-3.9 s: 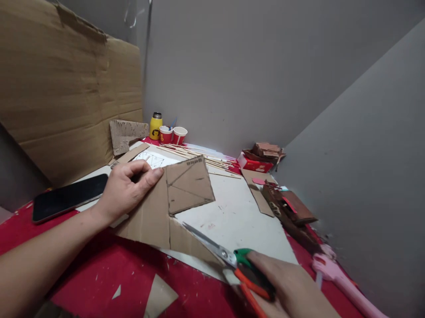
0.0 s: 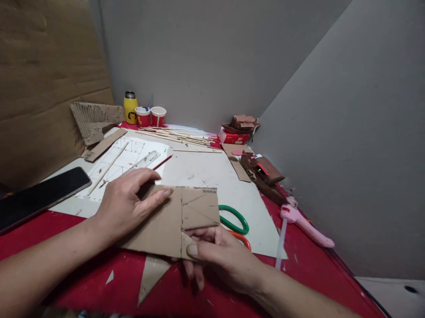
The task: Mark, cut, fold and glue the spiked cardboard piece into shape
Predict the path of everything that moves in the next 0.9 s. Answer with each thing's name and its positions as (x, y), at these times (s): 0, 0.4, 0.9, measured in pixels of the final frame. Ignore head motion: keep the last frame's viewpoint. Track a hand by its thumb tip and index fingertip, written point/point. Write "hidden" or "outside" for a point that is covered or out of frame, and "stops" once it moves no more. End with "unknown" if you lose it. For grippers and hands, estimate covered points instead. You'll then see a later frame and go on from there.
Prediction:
spiked cardboard piece: (167, 223) (200, 173) (147, 155)
scissors with orange and green handles: (231, 224) (231, 224) (204, 219)
left hand: (165, 190)/(159, 185) (160, 178)/(151, 159) (160, 176)/(162, 182)
right hand: (184, 252)/(176, 258) (208, 200)/(205, 215) (206, 225)/(204, 222)

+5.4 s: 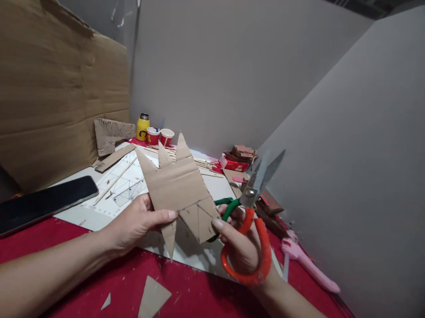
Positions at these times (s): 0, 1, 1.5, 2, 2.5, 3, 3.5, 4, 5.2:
spiked cardboard piece: (176, 187) (158, 173) (131, 154) (130, 158) (132, 160) (133, 162) (135, 164) stops
scissors with orange and green handles: (248, 205) (241, 215) (218, 229) (195, 243) (195, 245) (194, 244) (195, 245) (195, 246) hidden
left hand: (180, 213)/(185, 199) (182, 208)/(178, 209) (167, 189)/(166, 188) (168, 191)/(166, 186) (170, 195)/(167, 187) (171, 195)/(167, 186) (171, 198)/(168, 195) (171, 200)/(167, 194) (173, 199)/(170, 198)
right hand: (215, 216)/(217, 212) (222, 223)/(213, 225) unknown

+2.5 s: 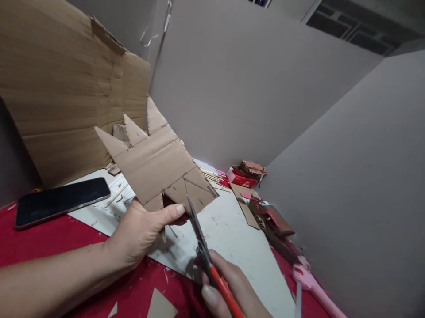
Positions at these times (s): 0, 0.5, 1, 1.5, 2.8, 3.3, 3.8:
spiked cardboard piece: (154, 166) (155, 168) (156, 170) (157, 171) (158, 172) (161, 174) (159, 175)
left hand: (189, 204)/(185, 196) (191, 204)/(185, 195) (191, 207)/(186, 204) (189, 209)/(184, 203) (192, 209)/(187, 207) (184, 193)/(178, 186) (184, 195)/(179, 190)
right hand: (202, 288)/(197, 279) (202, 289)/(201, 286) (202, 297)/(202, 286) (202, 291)/(204, 289) unknown

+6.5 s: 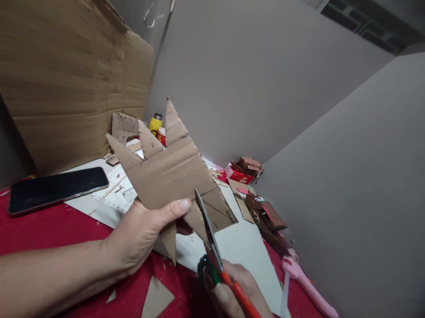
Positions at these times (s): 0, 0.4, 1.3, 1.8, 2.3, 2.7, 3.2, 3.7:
spiked cardboard piece: (169, 177) (168, 173) (194, 205) (238, 189) (211, 196) (189, 164) (174, 143) (177, 144)
scissors with orange and green handles: (218, 261) (214, 255) (252, 240) (289, 239) (253, 238) (246, 240) (230, 248) (212, 257)
left hand: (194, 199)/(190, 199) (186, 189)/(184, 193) (203, 226)/(201, 227) (203, 279)/(209, 226) (209, 244)/(195, 225) (201, 210)/(194, 201) (194, 195)/(186, 179) (197, 200)/(186, 187)
right hand: (211, 282)/(222, 302) (220, 283)/(205, 291) (218, 259)/(215, 251) (239, 237)/(236, 238) (214, 247)/(214, 245) (229, 250)/(213, 248) unknown

